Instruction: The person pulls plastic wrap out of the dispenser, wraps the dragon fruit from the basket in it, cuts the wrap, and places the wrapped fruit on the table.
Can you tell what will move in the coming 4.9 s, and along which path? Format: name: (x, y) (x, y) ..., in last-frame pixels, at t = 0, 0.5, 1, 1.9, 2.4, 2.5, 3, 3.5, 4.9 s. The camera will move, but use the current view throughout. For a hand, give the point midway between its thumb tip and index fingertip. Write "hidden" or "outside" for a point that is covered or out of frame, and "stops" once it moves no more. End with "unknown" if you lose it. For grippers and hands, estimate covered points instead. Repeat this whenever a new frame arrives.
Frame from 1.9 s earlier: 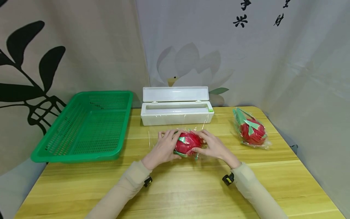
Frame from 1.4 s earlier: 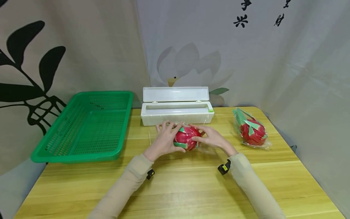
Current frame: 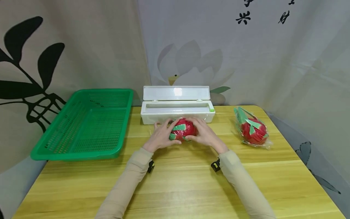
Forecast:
left hand: (177, 130) (178, 129) (181, 116) (210, 113) (208, 113) (207, 113) (207, 113) (205, 112) (172, 110)
right hand: (182, 128) (189, 124) (208, 109) stops

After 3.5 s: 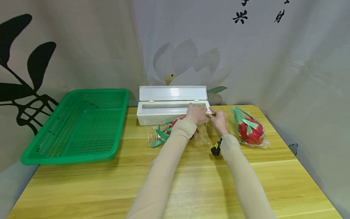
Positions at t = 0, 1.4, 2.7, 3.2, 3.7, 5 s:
left hand: (202, 113) (168, 111) (144, 116) (148, 117) (153, 121) (163, 136)
right hand: (204, 109) (205, 110) (204, 110) (203, 113) (197, 116) (190, 130)

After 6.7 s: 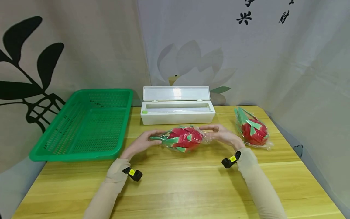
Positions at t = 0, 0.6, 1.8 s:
left hand: (161, 137) (151, 136) (152, 135)

